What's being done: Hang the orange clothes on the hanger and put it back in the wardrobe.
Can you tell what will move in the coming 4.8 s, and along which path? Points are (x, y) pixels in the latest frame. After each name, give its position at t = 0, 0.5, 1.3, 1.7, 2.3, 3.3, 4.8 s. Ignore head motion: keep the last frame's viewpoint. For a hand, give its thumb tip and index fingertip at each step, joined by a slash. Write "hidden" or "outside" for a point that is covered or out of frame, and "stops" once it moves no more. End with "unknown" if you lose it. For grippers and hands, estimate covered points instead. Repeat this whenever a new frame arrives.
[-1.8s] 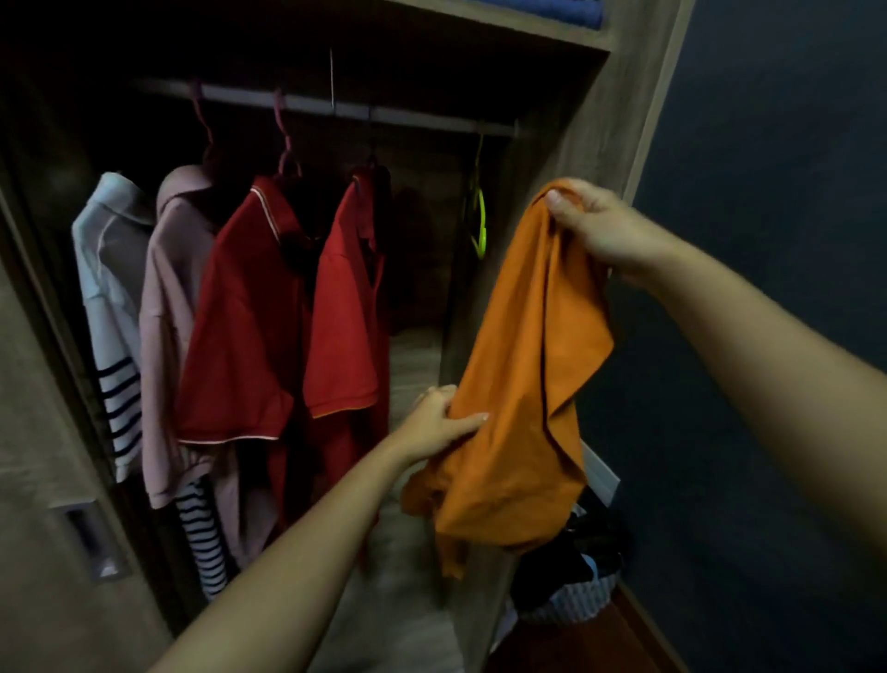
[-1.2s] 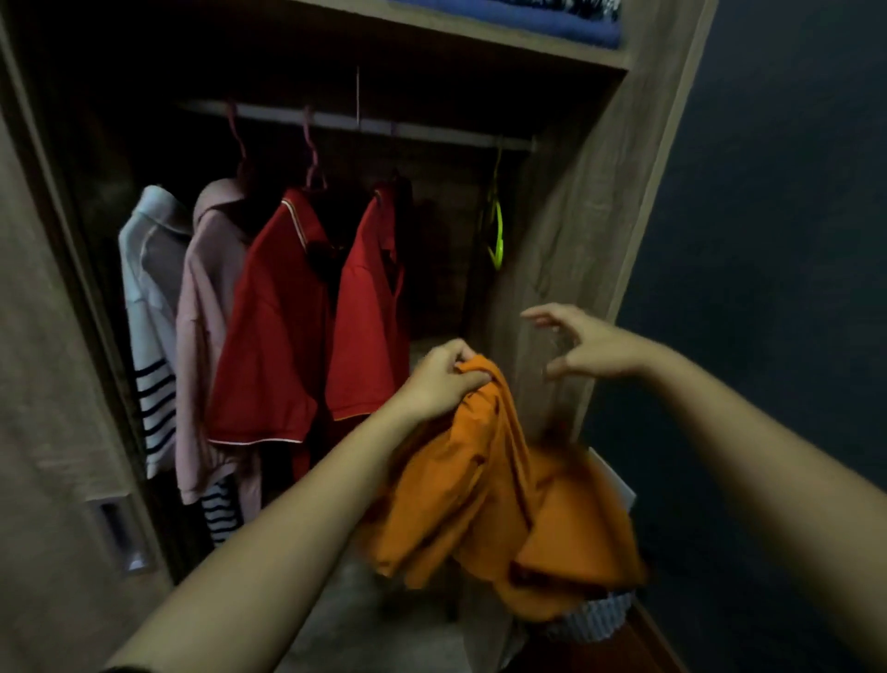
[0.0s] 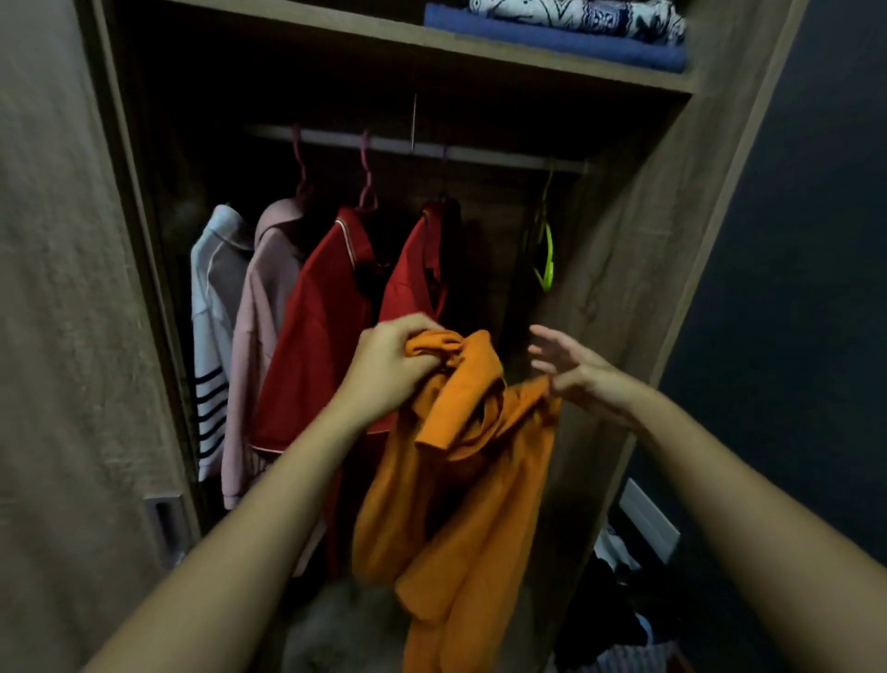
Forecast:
orange T-shirt: (457, 486) (431, 509) (466, 462) (458, 499) (496, 489) (596, 451) (501, 474)
lime green plastic hanger: (546, 250) (546, 250) (546, 250) (546, 250) (546, 250) (548, 213) (436, 313)
left hand: (442, 359)/(455, 344) (455, 345)/(466, 330) (423, 279)/(416, 289) (381, 287)/(380, 292) (414, 365)/(411, 363) (556, 230)/(547, 216) (364, 373)/(354, 349)
right hand: (541, 393)/(521, 333) (484, 437)/(481, 375) (551, 389)/(541, 384) (576, 419)/(561, 384) (602, 333)/(582, 323) (617, 332)/(606, 302) (488, 260)/(481, 251)

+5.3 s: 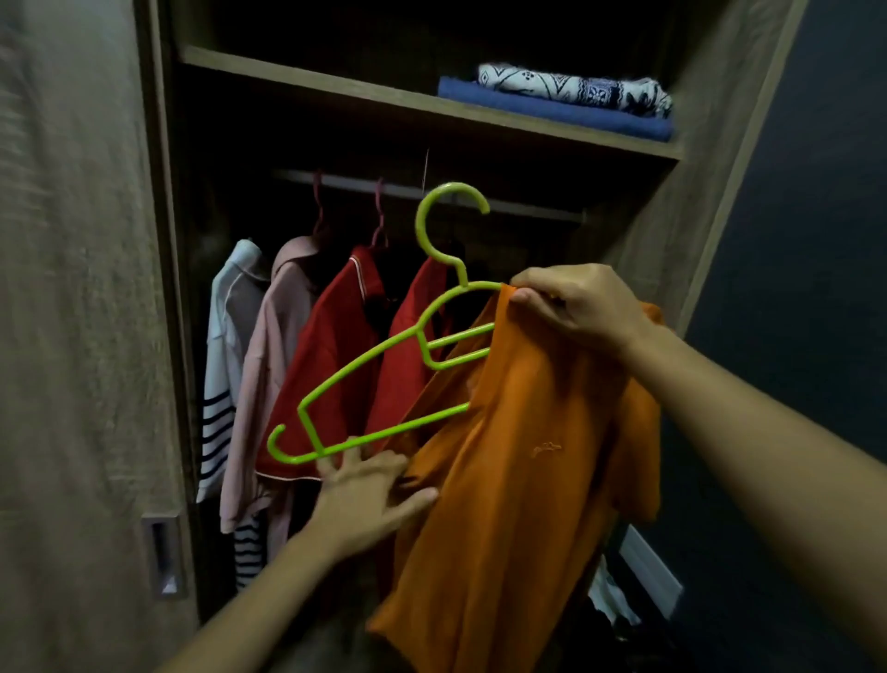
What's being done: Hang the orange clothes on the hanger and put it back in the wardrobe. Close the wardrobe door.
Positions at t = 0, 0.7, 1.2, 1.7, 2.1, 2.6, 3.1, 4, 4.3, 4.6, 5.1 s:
orange T-shirt: (520, 486) (442, 547) (410, 538) (409, 532) (460, 495) (513, 440) (501, 389) (487, 411) stops
lime green plastic hanger: (455, 337) (475, 386) (434, 381) (452, 375) (502, 342) (536, 278) (517, 241) (520, 240) (520, 240) hidden hidden
wooden sliding wardrobe door: (78, 347) (78, 347) (78, 347) (78, 347) (78, 347) (78, 347) (78, 347) (78, 347) (78, 347) outside outside
left hand: (436, 493)/(413, 465) (361, 418)/(363, 390) (349, 403)/(335, 415) (347, 401)/(348, 406) (453, 378)/(446, 389) (444, 285)/(412, 249) (437, 282)/(444, 258) (314, 348)/(316, 313) (181, 407)/(196, 365) (155, 415)/(180, 368) (169, 414)/(204, 373)
right hand: (522, 288)/(509, 280) (531, 365)/(519, 374) (519, 379)/(516, 401) (518, 383)/(514, 391) (492, 343)/(490, 342) (504, 297)/(533, 273) (506, 264)/(507, 256) (368, 411)/(367, 381) (206, 594)/(219, 564) (173, 605)/(185, 609) (184, 585)/(178, 560)

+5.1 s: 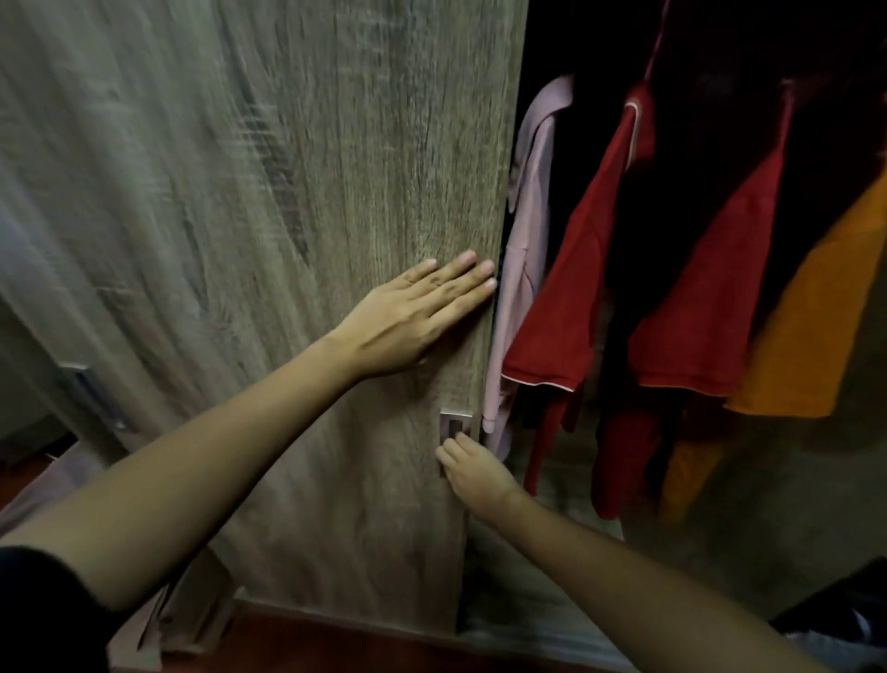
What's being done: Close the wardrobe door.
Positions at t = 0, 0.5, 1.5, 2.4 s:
wooden sliding wardrobe door: (305, 305) (482, 294) outside outside
left hand: (447, 314)/(485, 268) (608, 342)/(656, 285) (886, 374)/outside outside
right hand: (450, 470)/(436, 446) (593, 503)/(575, 466) (816, 540)/(779, 495) outside/(859, 495)

